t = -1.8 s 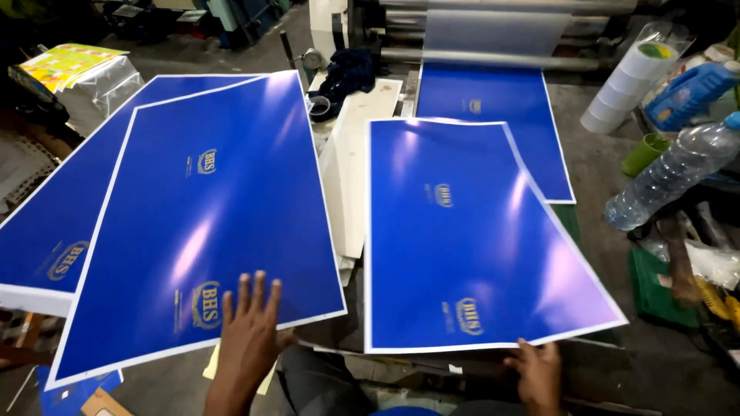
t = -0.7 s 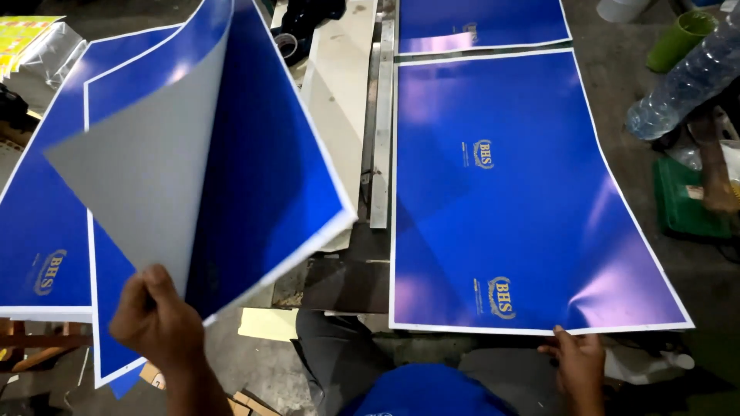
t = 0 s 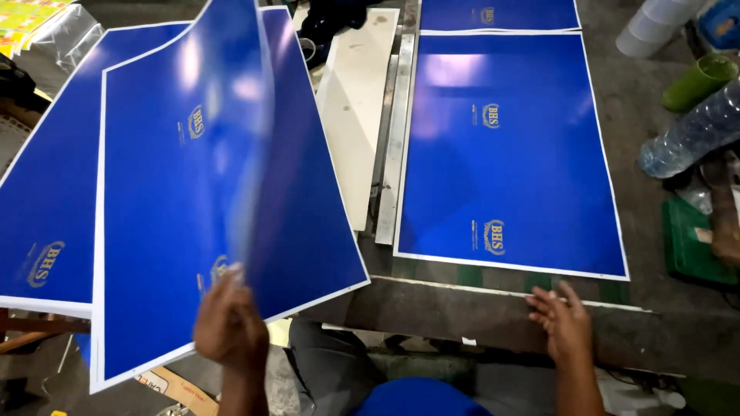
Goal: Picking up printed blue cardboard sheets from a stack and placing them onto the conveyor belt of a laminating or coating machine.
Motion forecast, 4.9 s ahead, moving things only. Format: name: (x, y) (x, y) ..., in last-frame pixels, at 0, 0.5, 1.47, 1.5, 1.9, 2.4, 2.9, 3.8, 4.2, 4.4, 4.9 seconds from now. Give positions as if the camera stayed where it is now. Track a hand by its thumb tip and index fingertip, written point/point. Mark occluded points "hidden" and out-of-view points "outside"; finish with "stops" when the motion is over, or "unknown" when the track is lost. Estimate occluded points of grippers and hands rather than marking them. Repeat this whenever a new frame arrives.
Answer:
blue printed cardboard sheet: (191, 173) (256, 253) (517, 238) (517, 240) (507, 246) (493, 174) (497, 156) (496, 102) stops
blue printed cardboard sheet: (295, 208) (295, 208) (159, 238) (161, 240) (135, 249) (174, 203) (205, 155) (223, 195) (305, 258) (379, 262) (501, 263)
left hand: (243, 280)/(247, 278) (412, 323)/(403, 306) (268, 284)/(269, 281) (259, 280)/(260, 281) (224, 274)/(214, 279) (242, 273)/(234, 263) (250, 259)/(244, 256) (346, 287)/(341, 271) (401, 329)/(396, 312) (333, 300)/(325, 285) (214, 275)/(161, 266)
right hand: (550, 293)/(557, 280) (426, 291)/(420, 282) (608, 353)/(614, 340) (609, 355)/(616, 342) (598, 363)/(605, 349) (568, 274)/(569, 267) (568, 271)/(569, 265) (469, 279)/(465, 265) (451, 298)/(446, 285) (505, 308)/(500, 296) (602, 354)/(602, 344)

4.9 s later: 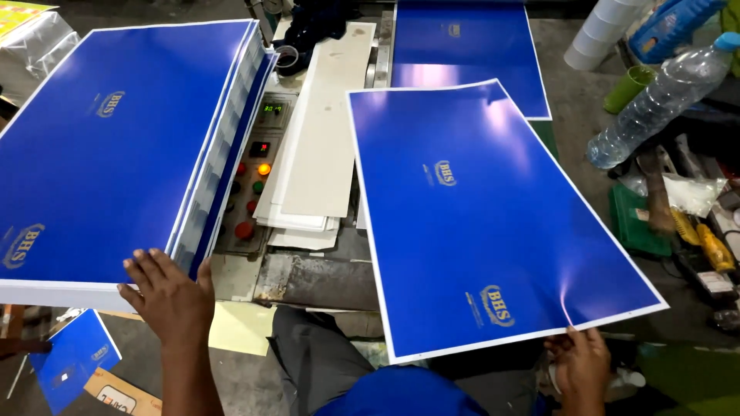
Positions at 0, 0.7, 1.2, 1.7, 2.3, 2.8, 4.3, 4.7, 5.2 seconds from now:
blue printed cardboard sheet: (474, 214) (502, 160) (491, 87) (495, 38) stops
blue printed cardboard sheet: (110, 150) (128, 143) (137, 125) (122, 135) (248, 182) (303, 205) (487, 162) (505, 28) (505, 28)
blue printed cardboard sheet: hidden hidden hidden (87, 144) (87, 144) (87, 144) (111, 133) (135, 165) (244, 249)
left hand: (205, 259)/(152, 250) (161, 267)/(145, 280) (165, 251)/(145, 252) (114, 257)/(109, 262) (379, 255)/(373, 260) (309, 269)/(299, 252) (62, 247)/(55, 253) (244, 241)/(247, 242) (408, 297)/(393, 305)
right hand: (570, 325)/(570, 316) (574, 306)/(574, 297) (543, 275)/(542, 269) (518, 229)/(517, 225) (387, 301)/(381, 280) (429, 289)/(425, 288) (555, 243)/(555, 238) (490, 272)/(497, 256) (368, 343)/(366, 317)

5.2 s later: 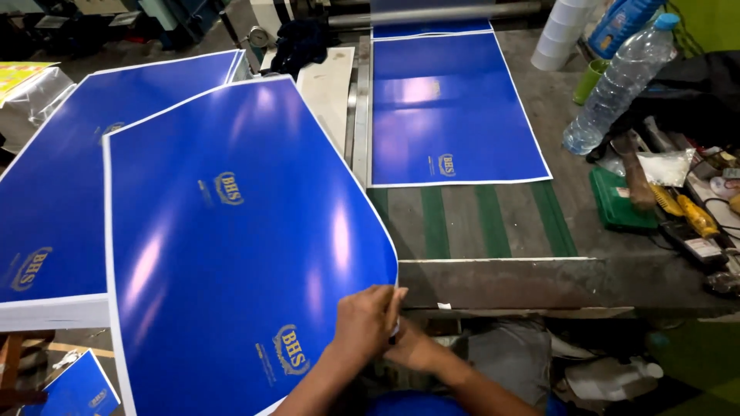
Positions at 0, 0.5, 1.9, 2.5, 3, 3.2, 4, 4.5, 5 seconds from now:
blue printed cardboard sheet: (243, 248) (362, 227) (475, 187) (437, 62) stops
blue printed cardboard sheet: (64, 185) (64, 185) (144, 207) (260, 197) (346, 229) (378, 230) (486, 228) (490, 219) (469, 189)
left hand: (404, 292)/(390, 302) (257, 279)/(250, 274) (235, 273)/(226, 290) (387, 296)/(380, 296) (384, 313)/(373, 292) (298, 297)/(287, 276) (188, 283)/(148, 281) (179, 275)/(167, 286) (187, 293)/(170, 297)
right hand: (374, 348)/(370, 323) (470, 299)/(467, 296) (554, 270)/(553, 264) (440, 325)/(437, 306) (442, 326)/(436, 324) (479, 323)/(471, 319) (598, 335)/(595, 325) (606, 345)/(603, 335) (563, 294)/(563, 288)

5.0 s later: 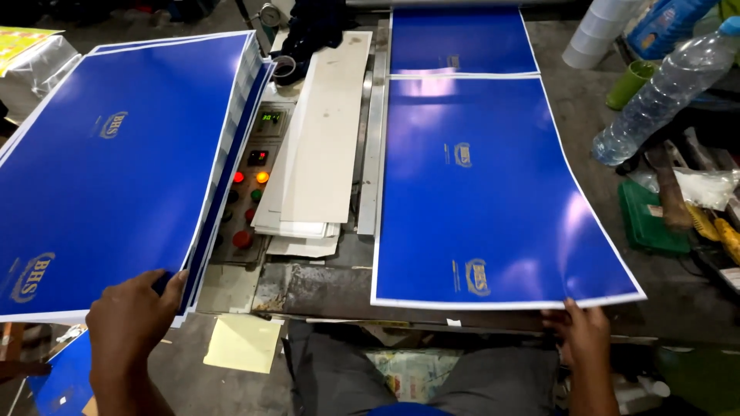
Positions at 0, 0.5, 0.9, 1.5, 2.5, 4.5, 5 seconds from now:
blue printed cardboard sheet: (483, 187) (486, 136) (486, 136) (486, 136) (486, 136) hidden hidden
blue printed cardboard sheet: (116, 173) (122, 159) (239, 230) (311, 217) (512, 231) (466, 23) (466, 23)
blue printed cardboard sheet: hidden (140, 181) (140, 181) (140, 181) (157, 179) (209, 160) (267, 138)
left hand: (182, 276)/(166, 278) (173, 243)/(173, 259) (406, 293)/(400, 294) (389, 321)/(382, 293) (183, 283)/(165, 299) (328, 246)/(322, 243) (410, 254)/(400, 238)
right hand: (570, 301)/(570, 294) (513, 302)/(509, 286) (381, 353)/(378, 316) (452, 308)/(446, 306) (633, 361)/(637, 345) (634, 304)/(611, 281) (400, 306)/(397, 286)

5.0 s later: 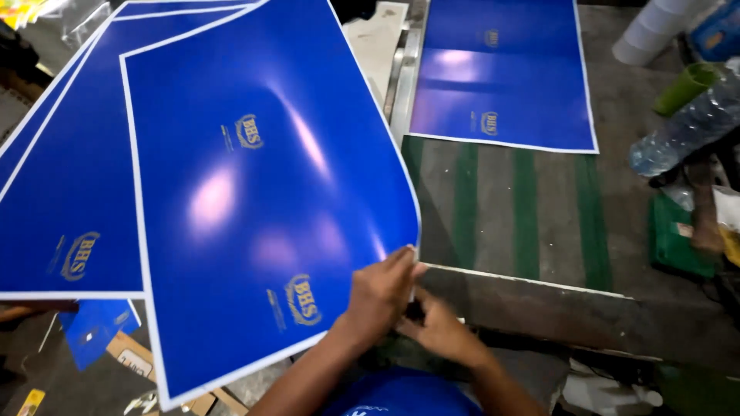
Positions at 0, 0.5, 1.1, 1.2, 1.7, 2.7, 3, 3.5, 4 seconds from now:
blue printed cardboard sheet: (260, 191) (422, 169) (527, 169) (525, 168) (511, 127) (441, 73) stops
blue printed cardboard sheet: (81, 168) (81, 168) (81, 168) (81, 168) (165, 145) (110, 132) (116, 172) (278, 187) (414, 189)
left hand: (419, 269)/(411, 251) (417, 297)/(423, 264) (244, 276)/(220, 277) (244, 276)/(221, 284) (240, 272)/(207, 279) (103, 201)/(87, 216) (274, 232)/(283, 225) (442, 297)/(429, 263) (276, 266)/(248, 251)
right hand: (404, 312)/(403, 290) (498, 301)/(498, 293) (607, 329)/(606, 321) (605, 328)/(606, 319) (566, 268)/(566, 264) (517, 275)/(516, 262) (456, 271)/(452, 256) (438, 303)/(434, 290) (548, 303)/(547, 293)

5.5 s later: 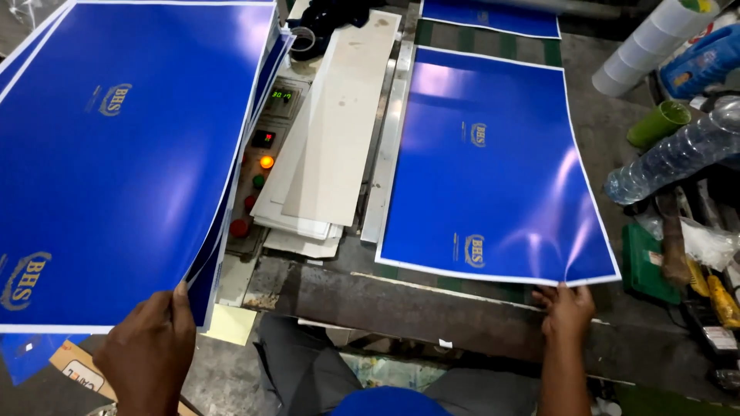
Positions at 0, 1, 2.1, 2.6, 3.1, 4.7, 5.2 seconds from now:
blue printed cardboard sheet: (491, 168) (456, 46) (456, 46) (456, 46) (456, 46) hidden hidden
blue printed cardboard sheet: (116, 156) (82, 165) hidden hidden (459, 166) (265, 16) (265, 16)
left hand: (178, 287)/(170, 311) (295, 251)/(298, 245) (203, 316)/(167, 271) (177, 299)/(179, 274) (71, 267)/(62, 261) unknown
right hand: (563, 281)/(565, 271) (429, 250)/(427, 237) unknown

